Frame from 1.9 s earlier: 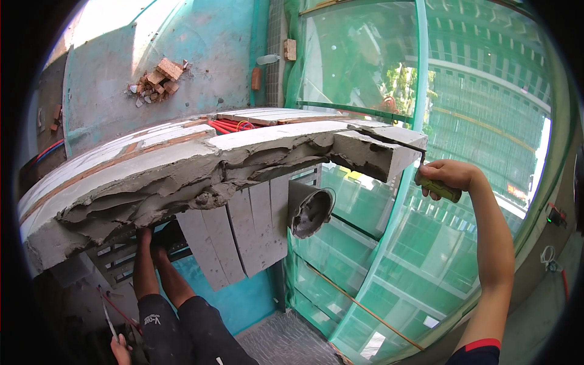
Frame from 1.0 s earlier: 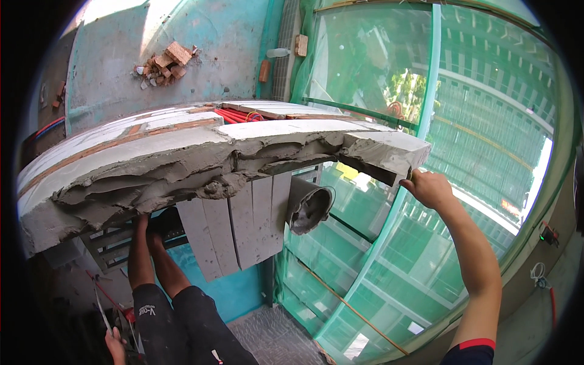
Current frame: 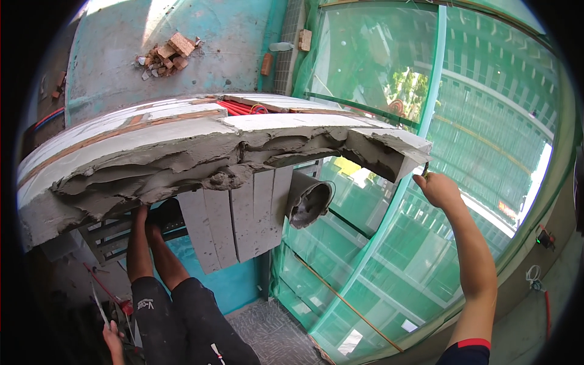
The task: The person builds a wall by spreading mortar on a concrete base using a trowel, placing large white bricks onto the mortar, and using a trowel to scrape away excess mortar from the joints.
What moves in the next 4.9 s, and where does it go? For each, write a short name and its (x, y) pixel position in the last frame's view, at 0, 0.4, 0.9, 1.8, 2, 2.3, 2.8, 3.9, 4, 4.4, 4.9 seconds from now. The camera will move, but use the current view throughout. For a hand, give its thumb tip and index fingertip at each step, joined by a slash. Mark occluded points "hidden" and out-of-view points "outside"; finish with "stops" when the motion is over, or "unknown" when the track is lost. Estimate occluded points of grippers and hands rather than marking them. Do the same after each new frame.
green-handled trowel: (423, 170) (441, 158) (407, 149) (405, 152) (401, 153) (395, 145) (411, 126) (320, 216) stops
long metal brick cleaver trowel: (99, 307) (102, 302) (104, 305) (108, 306) (109, 309) (105, 310) (108, 310) (129, 243) (146, 244) (230, 229) (289, 216)
left hand: (111, 320)/(113, 327) (111, 316)/(115, 321) (115, 320)/(118, 326) (119, 320)/(123, 326) (120, 324)/(124, 330) (115, 322)/(119, 329) (118, 322)/(121, 329) (135, 277)/(132, 286) (156, 274)/(153, 281) (227, 258)/(220, 248) (146, 186)/(135, 180)
right hand: (416, 177)/(428, 188) (435, 190)/(446, 191) (425, 146)/(434, 165) (425, 125)/(432, 148) (408, 124)/(423, 144) (401, 116)/(416, 135) (432, 117)/(440, 138) (295, 251)/(295, 247) (253, 269)/(252, 259) (257, 270)/(253, 269) (289, 235)/(287, 233)

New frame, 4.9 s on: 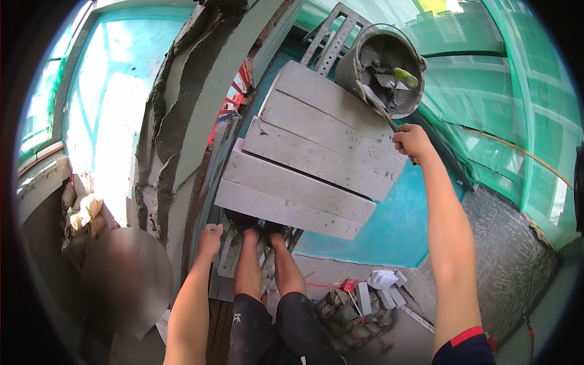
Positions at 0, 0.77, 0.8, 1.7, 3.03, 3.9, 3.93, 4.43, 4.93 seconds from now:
long metal brick cleaver trowel: (383, 111) (393, 123) (395, 122) (334, 139) stops
large white brick: (287, 212) (287, 212) (287, 212) (287, 212) (282, 343) (72, 251) (72, 248) (68, 220) (70, 209)
left hand: (221, 224)/(217, 226) (216, 191)/(209, 192) (218, 191)/(210, 192) (211, 177)/(211, 182) (182, 363)/(189, 352) (138, 334)/(155, 318) (137, 333)/(154, 316) (131, 321)/(150, 306) (130, 319)/(148, 304)
right hand: (399, 136)/(397, 134) (428, 133)/(407, 138) (422, 133)/(406, 139) (392, 203)/(391, 208) (425, 276)/(429, 249) outside outside outside (95, 137)/(123, 24)

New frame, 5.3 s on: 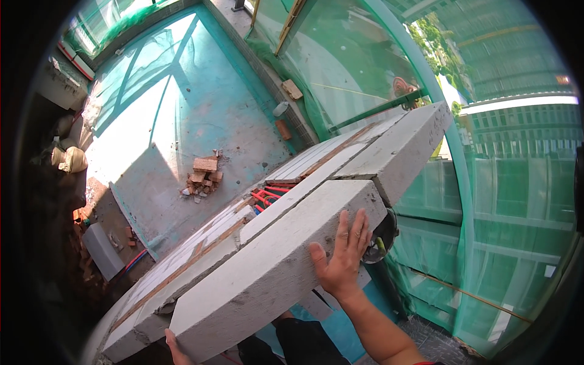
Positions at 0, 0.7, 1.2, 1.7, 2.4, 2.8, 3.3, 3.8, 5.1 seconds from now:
long metal brick cleaver trowel: (329, 264) (329, 264) (329, 264) (323, 263) (278, 342) outside (195, 352) (198, 334) (196, 331)
large white brick: (276, 266) (280, 259) (297, 240) (289, 233) (262, 283) (260, 284) (262, 281) (286, 262) (264, 285)
left hand: (166, 331)/(178, 323) (189, 337)/(157, 313) (271, 292)/(269, 243) (267, 291)/(269, 244) (286, 270)/(281, 222) (286, 270)/(282, 221) (285, 267)/(281, 219) (280, 267)/(279, 220) (294, 263)/(286, 221)
right hand: (311, 246)/(346, 213) (318, 297)/(334, 283) (321, 283)/(328, 280) (327, 273)/(329, 270) (272, 360)/(272, 362) outside (197, 352)/(201, 353) (201, 345)/(205, 344) (198, 347)/(202, 347)

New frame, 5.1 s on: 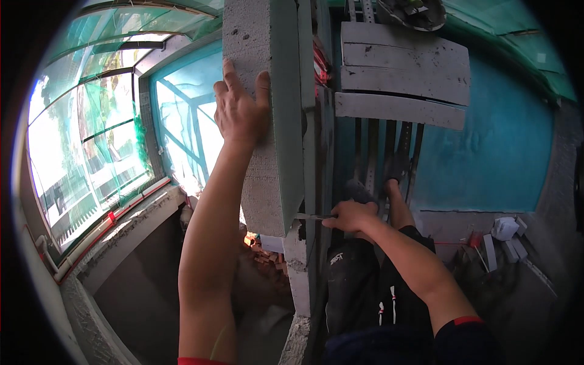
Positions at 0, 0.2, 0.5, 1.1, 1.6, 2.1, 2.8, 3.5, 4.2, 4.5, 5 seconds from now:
long metal brick cleaver trowel: (303, 216) (297, 241) (305, 216) (306, 213) (382, 200) (271, 34) (259, 39) (293, 75) (320, 16) outside (295, 114)
large white brick: (265, 114) (266, 116) (265, 111) (264, 108) (266, 79) (271, 83) (260, 80) stops
left hand: (264, 76)/(223, 66) (263, 76)/(222, 66) (263, 74)/(222, 64) (266, 74)/(224, 63) (274, 78)/(236, 64) (269, 98)/(236, 75) (256, 99)/(251, 97) (258, 88)/(248, 85) (261, 98)/(224, 89) (261, 104)/(222, 89) (253, 106)/(215, 97)
right hand: (326, 236)/(337, 234) (323, 246)/(334, 243) (326, 224)/(337, 223) (331, 220)/(340, 215) (396, 229)/(403, 221) (290, 67)/(302, 75) (306, 64)/(321, 80) (296, 85)/(296, 105) (324, 19)/(326, 30) (313, 5)/(319, 6) (298, 155)/(309, 143)

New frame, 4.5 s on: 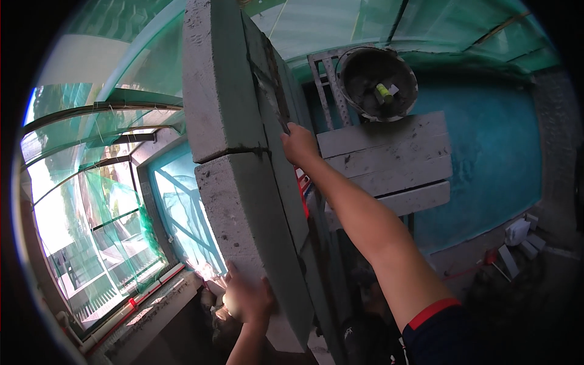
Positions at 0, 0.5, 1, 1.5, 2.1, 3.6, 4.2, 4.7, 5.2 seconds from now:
long metal brick cleaver trowel: (277, 109) (292, 253) (296, 157) (279, 165) (279, 167) (195, 98) (240, 100) (288, 142) (282, 148)
left hand: (263, 276)/(227, 262) (257, 278)/(222, 266) (263, 275)/(228, 261) (262, 262)/(229, 250) (242, 180)/(214, 152) stops
right hand: (283, 139)/(288, 136) (301, 296)/(308, 281) (302, 202)/(292, 200) (291, 189)/(283, 191) (289, 202)/(281, 202) (283, 129)/(255, 102) (293, 155)/(290, 135) (280, 186)/(286, 193) (284, 196)/(288, 201)

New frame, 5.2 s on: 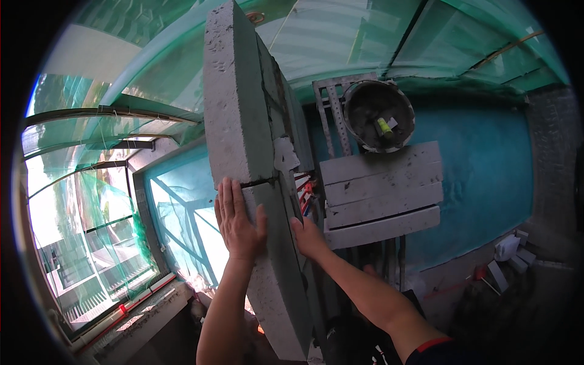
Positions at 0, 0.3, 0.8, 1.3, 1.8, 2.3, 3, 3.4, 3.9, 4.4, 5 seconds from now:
long metal brick cleaver trowel: (289, 175) (289, 180) (289, 186) (302, 294) (341, 275) (324, 338) (313, 293) (313, 294) (312, 284) (307, 232) (366, 255)
left hand: (257, 209)/(233, 182) (255, 210)/(231, 183) (255, 210)/(236, 182) (253, 205)/(234, 179) (254, 232)/(230, 204) (284, 297)/(261, 276) (283, 296)/(263, 277) (283, 296)/(262, 277) (285, 296)/(264, 277) (285, 296)/(265, 277) (300, 293)/(276, 272)
right hand: (290, 220)/(292, 224) (299, 218)/(292, 233) (296, 215)/(293, 234) (317, 329)/(320, 344) (348, 303)/(344, 314) (329, 352)/(325, 364) (320, 313)/(315, 326) (321, 318)/(317, 330) (321, 305)/(317, 317) (318, 255)/(315, 271) (386, 281)/(381, 300)

